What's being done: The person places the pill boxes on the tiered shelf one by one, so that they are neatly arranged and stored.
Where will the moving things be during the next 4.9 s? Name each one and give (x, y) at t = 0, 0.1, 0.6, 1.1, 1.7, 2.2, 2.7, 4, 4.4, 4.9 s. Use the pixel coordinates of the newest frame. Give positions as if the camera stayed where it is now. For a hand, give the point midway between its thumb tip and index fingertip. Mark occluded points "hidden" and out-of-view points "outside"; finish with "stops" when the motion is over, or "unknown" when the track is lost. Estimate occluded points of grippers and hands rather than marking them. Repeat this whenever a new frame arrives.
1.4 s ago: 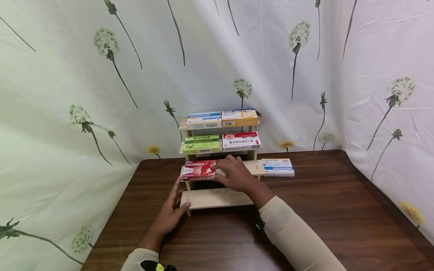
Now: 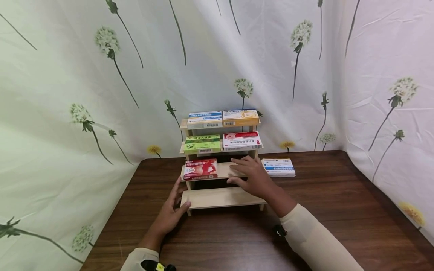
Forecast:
right hand: (219, 174) (222, 174) (239, 170) (254, 167) (268, 163) (274, 164) (280, 165) (277, 169) stops

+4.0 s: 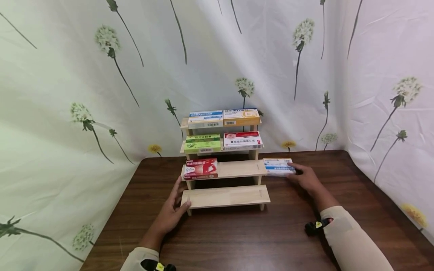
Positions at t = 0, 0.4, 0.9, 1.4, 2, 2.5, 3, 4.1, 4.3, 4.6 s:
white and blue pill box: (279, 166) (278, 167) (278, 166) (280, 166) (282, 164) (284, 158) (284, 154) (286, 160) (283, 162) (276, 166)
right hand: (278, 169) (277, 170) (279, 170) (280, 168) (283, 165) (285, 160) (286, 157) (290, 163) (288, 165) (282, 169)

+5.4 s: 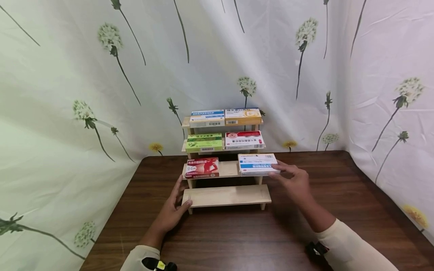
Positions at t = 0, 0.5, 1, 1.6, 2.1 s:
white and blue pill box: (258, 164) (249, 164) (245, 165) stops
right hand: (262, 169) (253, 169) (250, 170) stops

